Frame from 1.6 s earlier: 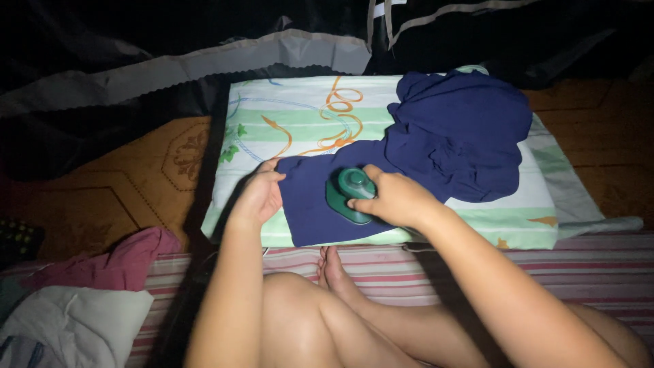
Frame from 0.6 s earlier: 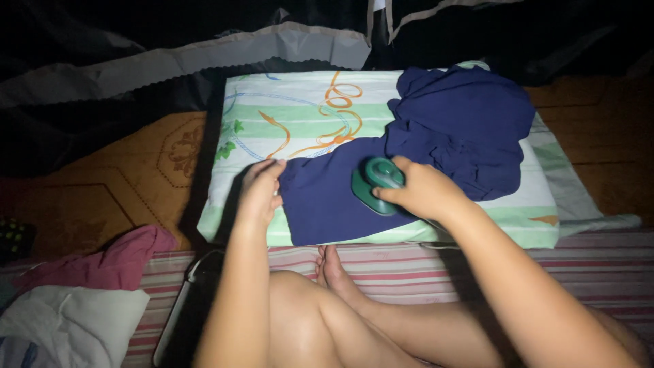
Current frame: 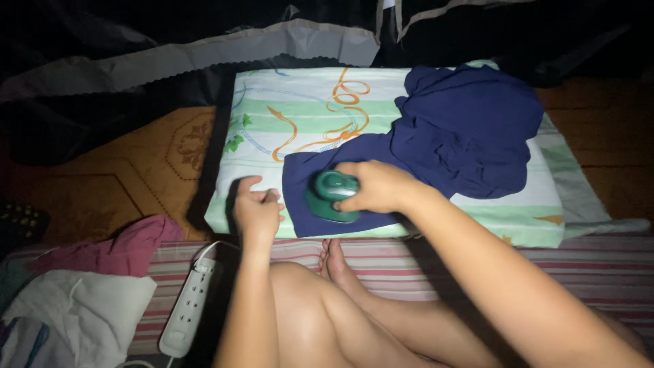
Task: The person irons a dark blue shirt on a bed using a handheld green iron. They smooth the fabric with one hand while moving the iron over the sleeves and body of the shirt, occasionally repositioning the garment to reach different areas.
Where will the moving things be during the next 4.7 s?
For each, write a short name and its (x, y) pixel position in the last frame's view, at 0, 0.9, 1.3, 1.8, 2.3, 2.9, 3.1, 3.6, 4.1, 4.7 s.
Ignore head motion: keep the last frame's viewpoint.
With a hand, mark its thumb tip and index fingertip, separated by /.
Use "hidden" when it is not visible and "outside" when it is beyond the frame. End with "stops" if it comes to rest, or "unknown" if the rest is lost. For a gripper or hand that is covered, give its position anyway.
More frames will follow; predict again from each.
green handheld iron: (333, 192) (318, 192) (345, 188) (369, 184) (377, 188) (543, 160) (540, 159) (554, 173) (495, 168) (475, 186)
dark blue shirt: (434, 149) (436, 150) (434, 146) (434, 144) (429, 150) (447, 159) (444, 157) (427, 157) (433, 183) (414, 215)
left hand: (280, 193)/(263, 179) (297, 238)/(294, 239) (299, 239)/(295, 240) (292, 244)/(290, 243) (290, 243)/(286, 242) (372, 168)/(363, 159) (447, 147)/(429, 160) (369, 139)/(359, 139) (340, 171)/(341, 163) (304, 175)/(299, 141)
right hand: (340, 209)/(340, 183) (326, 211)/(321, 180) (355, 206)/(346, 177) (379, 202)/(371, 175) (384, 208)/(380, 174) (560, 140)/(535, 152) (553, 138)/(526, 146) (578, 149)/(545, 159) (523, 143)/(477, 152) (495, 157)/(447, 178)

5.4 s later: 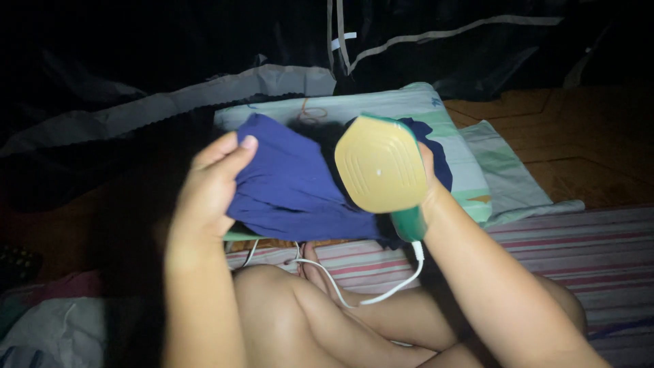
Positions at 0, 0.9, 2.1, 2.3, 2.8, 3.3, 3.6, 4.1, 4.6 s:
green handheld iron: (388, 176) (390, 204) (421, 194) (401, 226) (399, 236) (472, 172) (489, 169) (485, 183) (484, 205)
dark blue shirt: (312, 189) (303, 197) (321, 226) (327, 230) (322, 237) (346, 220) (344, 219) (342, 228) (345, 232)
left hand: (251, 141)/(265, 136) (206, 102)/(214, 103) (238, 154)/(223, 149) (301, 185)/(298, 165) (363, 203)/(359, 201) (385, 180)/(380, 165) (368, 178)/(375, 155) (364, 191)/(347, 186) (372, 195)/(364, 182)
right hand: (400, 131)/(366, 128) (409, 174)/(371, 174) (437, 171)/(403, 185) (421, 207)/(381, 214) (421, 226)/(378, 229) (503, 157)/(448, 148) (522, 153)/(463, 142) (515, 159)/(461, 158) (501, 185)/(457, 194)

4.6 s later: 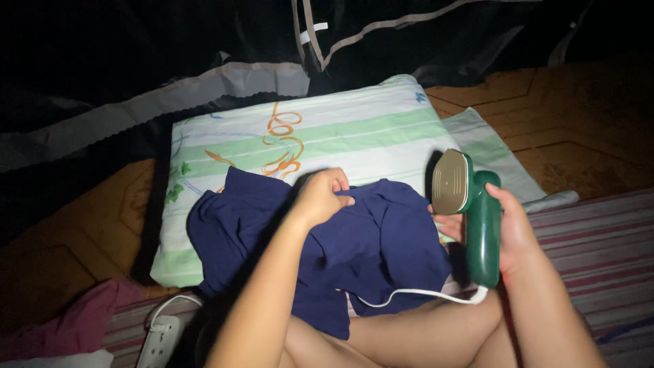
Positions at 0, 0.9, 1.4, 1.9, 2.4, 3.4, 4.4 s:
green handheld iron: (472, 206) (415, 185) (440, 178) (518, 107) (387, 132) (448, 129) (407, 141)
dark blue shirt: (327, 245) (326, 240) (334, 244) (343, 212) (336, 222) (352, 217) (343, 220)
left hand: (352, 203)/(344, 189) (344, 180)/(344, 160) (312, 219)/(310, 197) (209, 155)/(208, 166) (229, 163)/(220, 157) (391, 141)/(388, 143) (343, 144)/(325, 150)
right hand: (490, 185)/(443, 196) (422, 156)/(394, 163) (449, 158)/(429, 166) (544, 87)/(519, 95) (378, 129)/(392, 130) (439, 136)/(462, 125) (416, 153)/(410, 133)

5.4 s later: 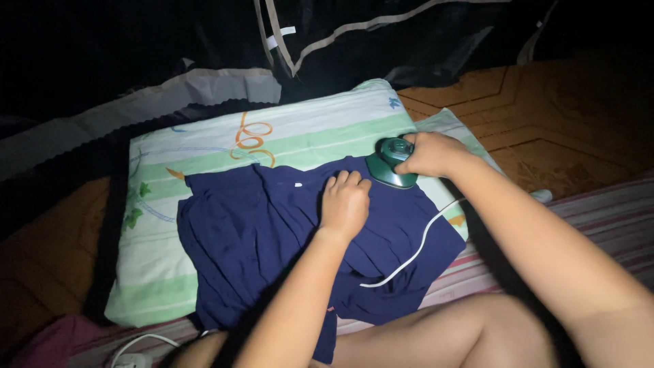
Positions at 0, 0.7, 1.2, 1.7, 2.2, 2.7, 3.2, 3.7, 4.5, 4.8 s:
green handheld iron: (394, 160) (405, 168) (406, 174) (414, 177) (387, 176) (363, 176) (399, 177) (474, 152) (457, 175) (477, 186)
dark blue shirt: (307, 240) (308, 244) (308, 244) (310, 242) (306, 242) (314, 244) (325, 244) (322, 243) (316, 244) (317, 245)
left hand: (364, 196)/(366, 190) (396, 238)/(394, 222) (379, 221)/(376, 220) (352, 194)/(346, 183) (338, 195)/(341, 190) (328, 185)/(321, 175) (326, 178)/(321, 173) (403, 185)/(417, 175) (396, 183)/(398, 154) (388, 189)/(394, 155)
right hand: (399, 175)/(403, 151) (412, 183)/(414, 161) (412, 190)/(411, 165) (420, 194)/(421, 171) (397, 192)/(395, 167) (373, 191)/(371, 168) (409, 194)/(403, 167) (465, 135)/(467, 150) (471, 151)/(445, 179) (488, 160)/(462, 187)

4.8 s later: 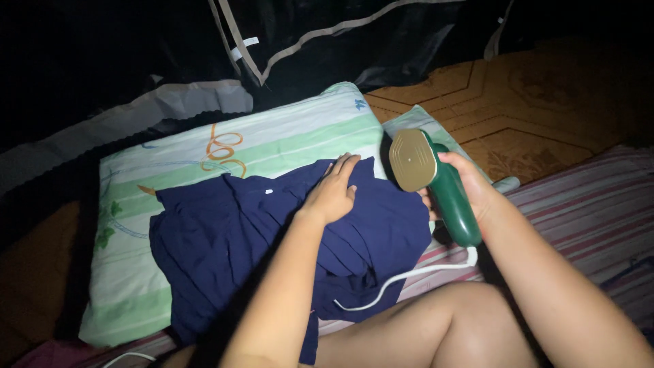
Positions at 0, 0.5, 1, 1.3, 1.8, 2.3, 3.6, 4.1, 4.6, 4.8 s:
green handheld iron: (433, 178) (451, 204) (429, 221) (425, 227) (455, 200) (448, 185) (398, 170) (398, 175) (366, 171) (356, 169)
dark blue shirt: (286, 247) (289, 246) (287, 248) (285, 249) (303, 242) (297, 240) (304, 237) (302, 239) stops
left hand: (352, 187)/(355, 154) (351, 175)/(354, 156) (352, 175)/(343, 155) (356, 165)/(349, 159) (363, 148)/(357, 142) (358, 160)/(365, 147) (324, 179)/(324, 154) (326, 177)/(316, 150) (308, 157)/(299, 154) (306, 158)/(297, 157)
right hand: (441, 153)/(420, 180) (468, 182)/(436, 191) (431, 204)/(413, 217) (424, 213)/(420, 226) (459, 186)/(451, 202) (440, 172)/(443, 183) (407, 183)/(401, 162) (408, 188)/(401, 167) (375, 185)/(372, 165) (364, 183)/(361, 162)

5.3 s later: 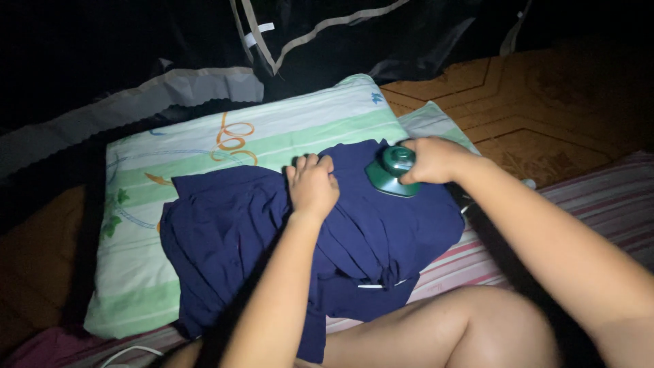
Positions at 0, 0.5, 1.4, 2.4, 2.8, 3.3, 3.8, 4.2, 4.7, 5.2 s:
green handheld iron: (395, 169) (380, 163) (403, 154) (377, 150) (373, 152) (359, 151) (323, 153) (299, 156) (265, 164) (242, 170)
dark blue shirt: (317, 237) (318, 237) (316, 235) (312, 233) (312, 233) (312, 236) (296, 245) (283, 244) (283, 249) (278, 247)
left hand: (331, 178)/(330, 169) (323, 185)/(322, 176) (320, 183)/(319, 172) (322, 149)/(308, 144) (335, 149)/(327, 143) (281, 163)/(272, 152) (178, 194)/(162, 174) (151, 177)/(140, 174) (132, 189)/(131, 196) (128, 188)/(126, 193)
right hand: (406, 184)/(401, 161) (389, 177)/(389, 151) (409, 167)/(410, 148) (377, 161)/(396, 147) (378, 165)/(383, 142) (367, 165)/(366, 145) (332, 166)/(330, 146) (307, 169)/(308, 149) (272, 178)/(270, 155) (251, 182)/(249, 161)

